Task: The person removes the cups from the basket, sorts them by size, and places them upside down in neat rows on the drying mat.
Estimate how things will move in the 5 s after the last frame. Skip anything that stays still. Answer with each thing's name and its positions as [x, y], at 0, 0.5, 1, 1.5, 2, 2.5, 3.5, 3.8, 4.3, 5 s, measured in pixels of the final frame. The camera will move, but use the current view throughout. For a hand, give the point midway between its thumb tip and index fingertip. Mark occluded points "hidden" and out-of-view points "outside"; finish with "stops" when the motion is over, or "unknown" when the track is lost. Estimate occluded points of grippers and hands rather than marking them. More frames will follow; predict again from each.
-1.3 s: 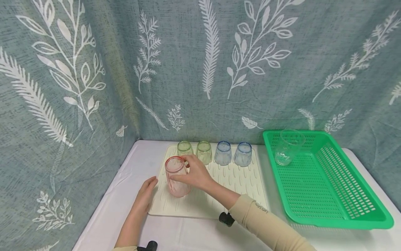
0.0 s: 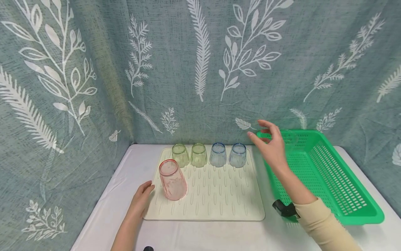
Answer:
tall clear glass: [281, 147] [281, 147] [281, 147] [281, 147] [280, 147] [280, 147] [280, 136] [276, 135] [259, 143] [237, 163]
right hand: [244, 127] [270, 124] [278, 134] [277, 143] [272, 147] [270, 147] [272, 131] [266, 131] [248, 142] [227, 164]

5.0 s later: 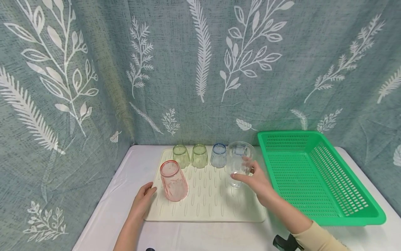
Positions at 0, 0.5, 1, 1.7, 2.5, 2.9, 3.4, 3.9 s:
tall clear glass: [239, 164] [233, 174] [233, 177] [221, 185] [220, 186] [217, 182] stops
left hand: [147, 183] [145, 182] [176, 193] [200, 180] [197, 179] [188, 176] [186, 176] [165, 178]
right hand: [228, 165] [222, 178] [223, 180] [217, 185] [217, 182] [224, 175] [222, 177] [223, 172]

